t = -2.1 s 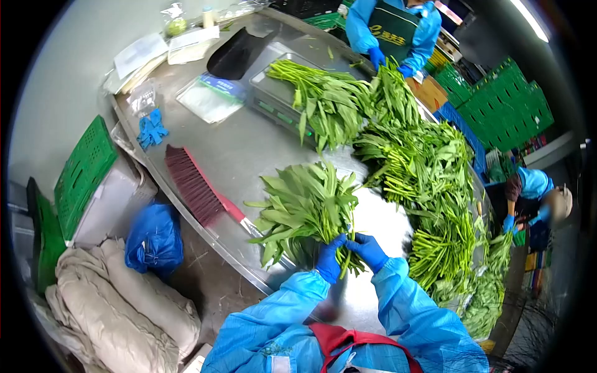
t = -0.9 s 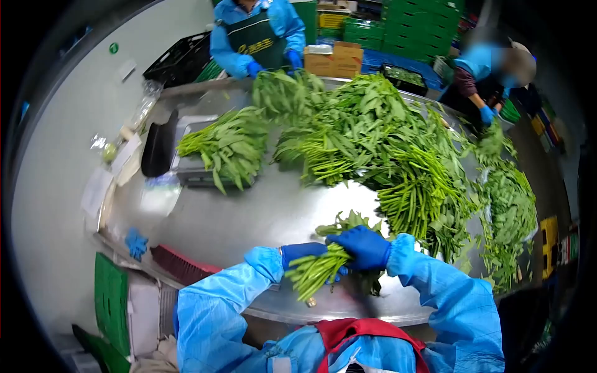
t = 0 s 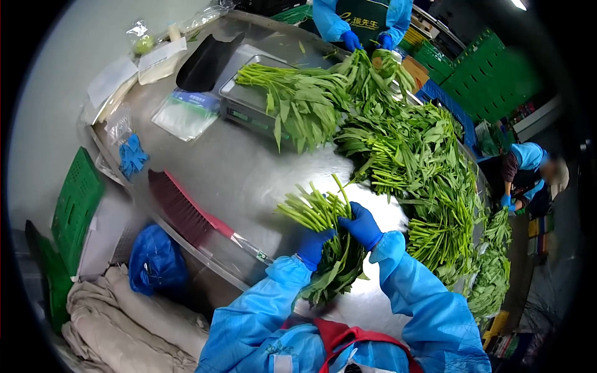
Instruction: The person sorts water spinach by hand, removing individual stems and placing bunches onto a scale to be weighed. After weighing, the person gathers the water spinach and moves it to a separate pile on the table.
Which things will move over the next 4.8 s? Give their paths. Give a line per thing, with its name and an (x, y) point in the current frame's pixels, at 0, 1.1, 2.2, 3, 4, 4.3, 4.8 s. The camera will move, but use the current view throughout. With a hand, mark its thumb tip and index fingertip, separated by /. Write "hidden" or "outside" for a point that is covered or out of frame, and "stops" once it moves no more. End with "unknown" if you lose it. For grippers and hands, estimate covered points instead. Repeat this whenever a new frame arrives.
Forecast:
large bunch of water spinach: (331, 238) (291, 238) (298, 229) (304, 223) (290, 228) (301, 228) (329, 247)
left hand: (334, 229)/(326, 208) (293, 224)/(297, 214) (305, 218)/(301, 206) (307, 213)/(308, 200) (287, 212)/(290, 212) (301, 214)/(308, 208) (349, 232)/(350, 224)
right hand: (338, 220)/(338, 209) (255, 91)/(270, 70) (296, 211)/(295, 204) (303, 195)/(306, 187) (310, 19)/(313, 17) (398, 58)/(398, 57) (312, 226)/(313, 208)

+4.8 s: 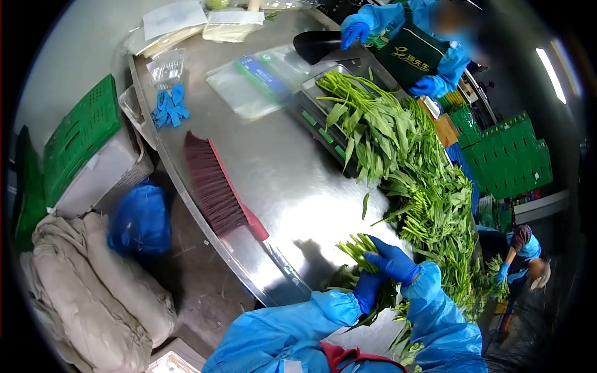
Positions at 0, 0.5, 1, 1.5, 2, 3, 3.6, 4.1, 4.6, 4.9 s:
large bunch of water spinach: (368, 278) (399, 299) (432, 331) (433, 336) (435, 341) (440, 334) (432, 342) (418, 342) (412, 343) (445, 318)
handful of water spinach: hidden hidden (466, 291) (462, 290) (465, 294) (478, 307) (442, 341) hidden hidden hidden
left hand: (387, 268)/(389, 261) (403, 266)/(405, 266) (437, 326)/(437, 321) (438, 336)/(437, 332) (440, 343)/(440, 340) (447, 333)/(447, 324) (429, 352)/(431, 340) (422, 341)/(423, 319) (413, 336)/(416, 310) (448, 327)/(451, 290)
right hand: (367, 256)/(366, 238) (431, 305)/(433, 298) (453, 309)/(478, 290) (452, 300)/(463, 287) (458, 300)/(472, 279) (477, 307)/(485, 296) (427, 355)/(448, 332) (438, 328)/(434, 321) (437, 311)/(437, 308) (443, 352)/(421, 354)

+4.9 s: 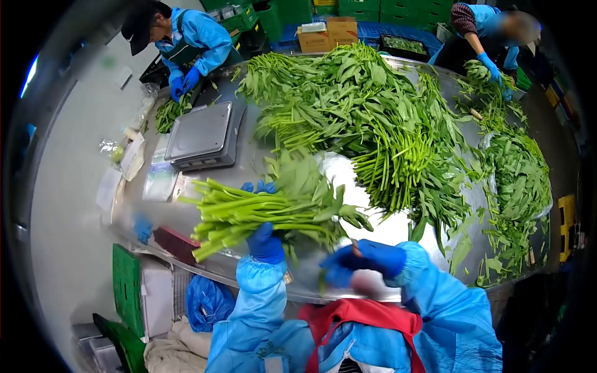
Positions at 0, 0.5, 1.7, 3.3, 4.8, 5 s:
large bunch of water spinach: (280, 210) (313, 232) (318, 223) (320, 224) (313, 214) (315, 190)
left hand: (267, 220)/(247, 184) (326, 286)/(331, 265) (335, 277)/(349, 269) (328, 282)/(343, 278) (337, 273)/(335, 252) (336, 271)/(338, 251)
right hand: (353, 245)/(328, 263) (332, 254)/(325, 260) (329, 236)/(330, 230) (415, 254)/(417, 251) (328, 261)/(322, 245) (335, 262)/(329, 241)

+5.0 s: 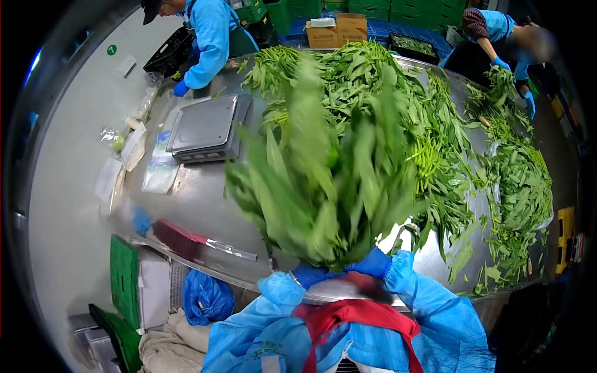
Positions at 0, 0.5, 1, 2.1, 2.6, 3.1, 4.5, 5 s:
large bunch of water spinach: (322, 191) (340, 232) (306, 206) (347, 252) (311, 170) (192, 126) (169, 160) (169, 160)
single water spinach stem: hidden hidden hidden hidden hidden hidden (195, 235) (185, 255)
left hand: (339, 275)/(342, 254) (328, 253)/(326, 236) (337, 267)/(336, 251) (323, 246)/(315, 223) (271, 219)/(269, 191) (182, 154)/(182, 138) (189, 254)/(191, 239) (182, 254)/(188, 249)
right hand: (339, 267)/(334, 244) (325, 269)/(319, 248) (324, 271)/(318, 251) (359, 231)/(343, 216) (283, 208)/(269, 198) (199, 148)/(189, 144) (201, 220)/(199, 218) (170, 207)/(174, 206)

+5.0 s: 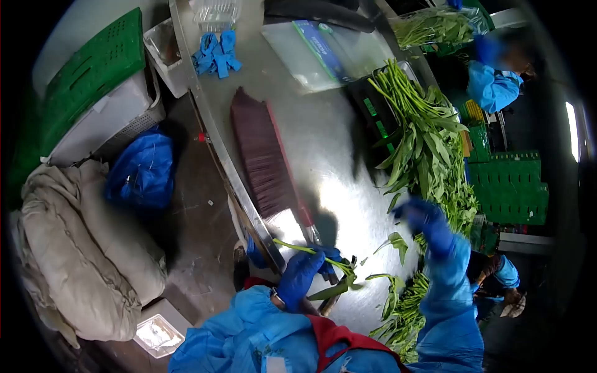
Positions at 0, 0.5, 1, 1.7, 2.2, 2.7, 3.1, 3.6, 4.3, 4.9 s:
large bunch of water spinach: (415, 131) (417, 120) (410, 117) (404, 125) (404, 125) (406, 129) (403, 128) (419, 128) (410, 130) (410, 130)
single water spinach stem: (322, 256) (333, 233) (383, 154) (397, 129) hidden hidden hidden hidden hidden hidden
small bunch of water spinach: hidden hidden hidden hidden hidden (441, 107) (463, 120) (533, 221) (427, 263) (412, 265)
left hand: (321, 254)/(334, 253) (334, 233)/(345, 230) (392, 152)/(394, 150) (413, 135)/(415, 132) (417, 92)/(420, 92) (416, 80)/(422, 82) (414, 86)/(417, 85) (440, 96)/(440, 92) (435, 267)/(428, 246) (424, 263)/(423, 249)
right hand: (405, 215)/(399, 210) (399, 116)/(408, 111) (408, 107)/(418, 97) (418, 100)/(421, 89) (412, 108)/(418, 97) (430, 103)/(431, 93) (459, 116)/(457, 110) (540, 215)/(542, 210) (433, 258)/(428, 248) (426, 254)/(421, 251)

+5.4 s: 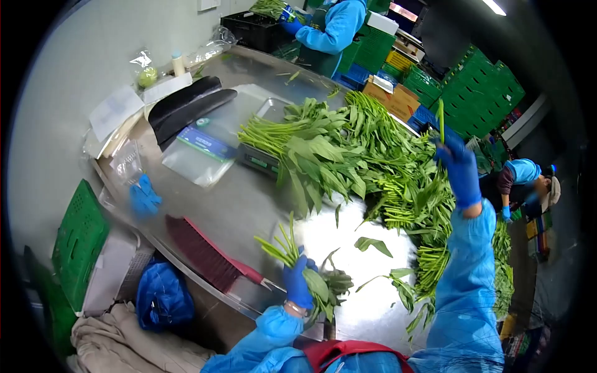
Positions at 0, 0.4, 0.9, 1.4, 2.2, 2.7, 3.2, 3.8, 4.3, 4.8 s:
small bunch of water spinach: (308, 275) (310, 280) (342, 268) (396, 266) (467, 313) (462, 276) (460, 281) stops
left hand: (305, 259)/(304, 250) (306, 265)/(303, 255) (351, 257)/(349, 254) (411, 253)/(411, 248) (468, 325)/(469, 314) (466, 273)/(464, 268) (466, 253)/(463, 244) (460, 247)/(461, 244) (408, 307)/(410, 295) (459, 257)/(457, 244)
right hand: (438, 148)/(434, 141) (341, 103)/(341, 100) (382, 162)/(384, 158) (435, 240)/(434, 237) (481, 312)/(482, 305) (469, 271)/(471, 256) (464, 274)/(469, 257) (468, 259)/(470, 244) (466, 259)/(466, 246) (466, 272)/(468, 260)

